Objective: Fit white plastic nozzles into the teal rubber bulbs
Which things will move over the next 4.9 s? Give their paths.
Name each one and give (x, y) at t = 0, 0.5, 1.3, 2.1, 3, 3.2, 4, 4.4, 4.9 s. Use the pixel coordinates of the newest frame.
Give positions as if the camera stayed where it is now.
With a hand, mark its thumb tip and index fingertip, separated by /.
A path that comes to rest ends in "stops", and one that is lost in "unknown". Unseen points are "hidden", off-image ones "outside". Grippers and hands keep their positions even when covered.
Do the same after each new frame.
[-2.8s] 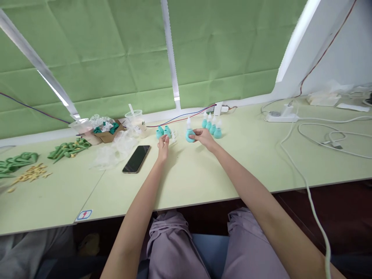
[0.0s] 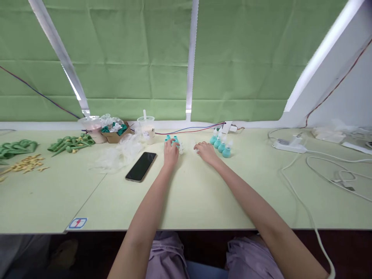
translucent white plastic nozzle: hidden (180, 147) (180, 147) (194, 153) (199, 154) (197, 155) (198, 154) (197, 152) (207, 148)
left hand: (176, 148)/(180, 146) (182, 147)/(182, 144) (180, 147)/(180, 144) (196, 155)/(197, 153) (200, 155)/(200, 156) (199, 155)/(199, 155) (199, 155)/(200, 153) (197, 154)/(198, 152) (180, 144)/(180, 145)
right hand: (198, 153)/(194, 150) (188, 143)/(187, 144) (189, 146)/(188, 149) (200, 150)/(198, 151) (197, 154)/(196, 155) (196, 157)/(195, 154) (197, 154)/(195, 150) (197, 152)/(197, 151) (205, 145)/(205, 144)

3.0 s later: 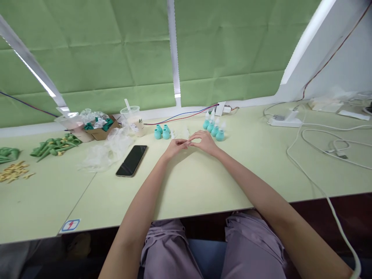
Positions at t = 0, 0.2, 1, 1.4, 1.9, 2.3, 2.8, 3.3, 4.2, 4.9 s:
translucent white plastic nozzle: (189, 142) (188, 142) (189, 142) (188, 140) (197, 134) (198, 139) hidden hidden hidden (200, 145)
small white plastic nozzle piece: hidden hidden hidden hidden hidden hidden hidden hidden (171, 138) (189, 138)
left hand: (191, 143)/(192, 143) (190, 143)/(190, 143) (190, 142)/(191, 140) (188, 141)/(189, 139) (169, 133)/(170, 134) (167, 134)/(169, 135) (170, 136)/(172, 137) (168, 136)/(170, 137) (171, 143)/(173, 141) (189, 138)/(189, 137)
right hand: (188, 142)/(187, 143) (188, 145)/(186, 142) (188, 141)/(186, 138) (187, 139)/(188, 138) (195, 131)/(196, 130) (196, 137)/(194, 135) (198, 143)/(191, 137) (188, 134)/(184, 134) (176, 134)/(174, 134) (192, 135)/(192, 133)

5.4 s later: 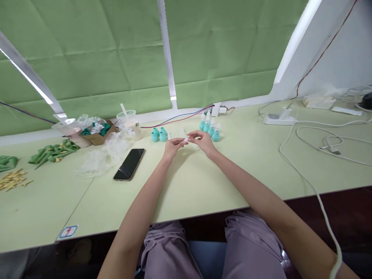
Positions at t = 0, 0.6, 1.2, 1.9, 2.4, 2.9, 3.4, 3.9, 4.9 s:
small white plastic nozzle piece: (186, 140) (185, 141) (187, 142) (188, 143) (187, 141) (188, 143) (187, 140) (188, 140) (196, 134)
right hand: (187, 139)/(188, 136) (187, 141)/(188, 139) (189, 143)/(189, 140) (189, 144)/(191, 143) (189, 141)/(189, 140) (190, 144)/(190, 142) (190, 140)/(189, 139) (191, 141)/(191, 140) (196, 138)/(195, 135)

